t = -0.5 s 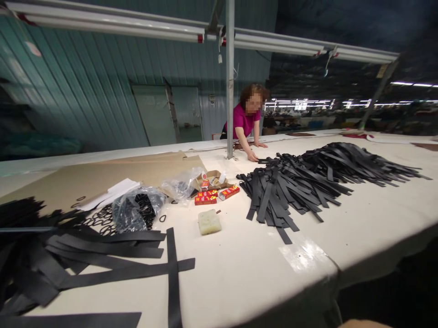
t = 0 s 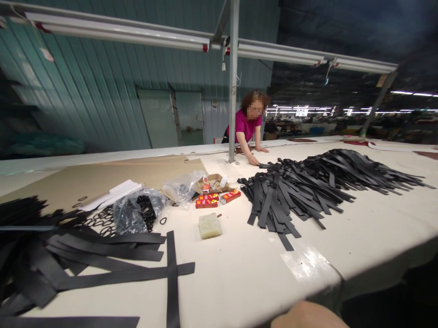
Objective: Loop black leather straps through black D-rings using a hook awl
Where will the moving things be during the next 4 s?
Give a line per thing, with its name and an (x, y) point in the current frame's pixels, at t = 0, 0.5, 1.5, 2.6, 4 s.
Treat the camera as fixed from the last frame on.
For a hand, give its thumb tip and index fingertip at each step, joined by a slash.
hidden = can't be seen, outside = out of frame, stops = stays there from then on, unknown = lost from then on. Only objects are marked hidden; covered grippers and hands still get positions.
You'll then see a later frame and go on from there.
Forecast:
black leather strap: hidden (168, 303) (172, 311) (178, 303) (173, 308)
white-handled hook awl: hidden hidden (200, 318) outside outside

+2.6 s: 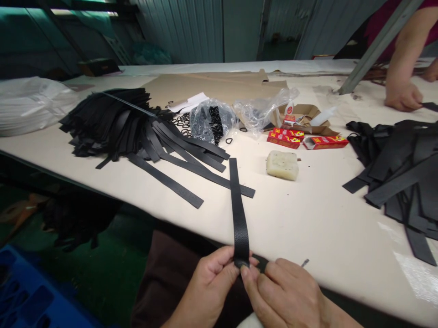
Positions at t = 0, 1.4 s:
white-handled hook awl: (250, 323) (247, 293)
right hand: (258, 285)/(243, 278) (249, 265)/(240, 265)

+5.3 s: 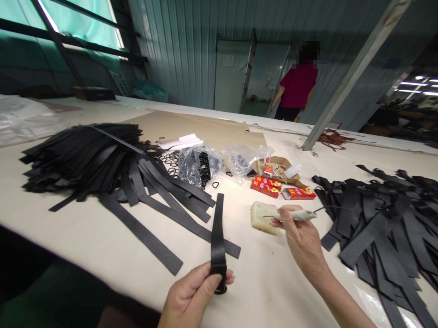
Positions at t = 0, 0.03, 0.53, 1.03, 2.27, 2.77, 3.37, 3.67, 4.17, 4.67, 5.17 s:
black leather strap: (218, 243) (218, 242) (232, 261) (236, 272) (205, 281) (208, 299) (206, 309) (205, 308) (216, 299) (206, 293) (219, 309)
white-handled hook awl: (300, 215) (304, 215) (316, 285) (313, 300) (306, 298) outside outside outside outside outside outside
right hand: (282, 208)/(281, 214) (285, 207)/(283, 213) (303, 269)/(287, 276) (297, 282)/(281, 294) (275, 303)/(276, 307) outside outside outside outside outside outside

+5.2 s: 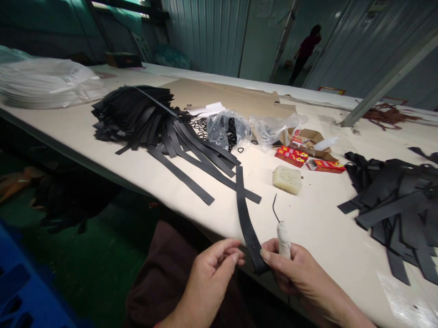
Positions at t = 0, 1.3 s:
white-handled hook awl: (283, 241) (279, 233)
left hand: (238, 254)/(245, 241) (254, 232)/(270, 230)
right hand: (261, 249)/(266, 262) (257, 229)/(250, 236)

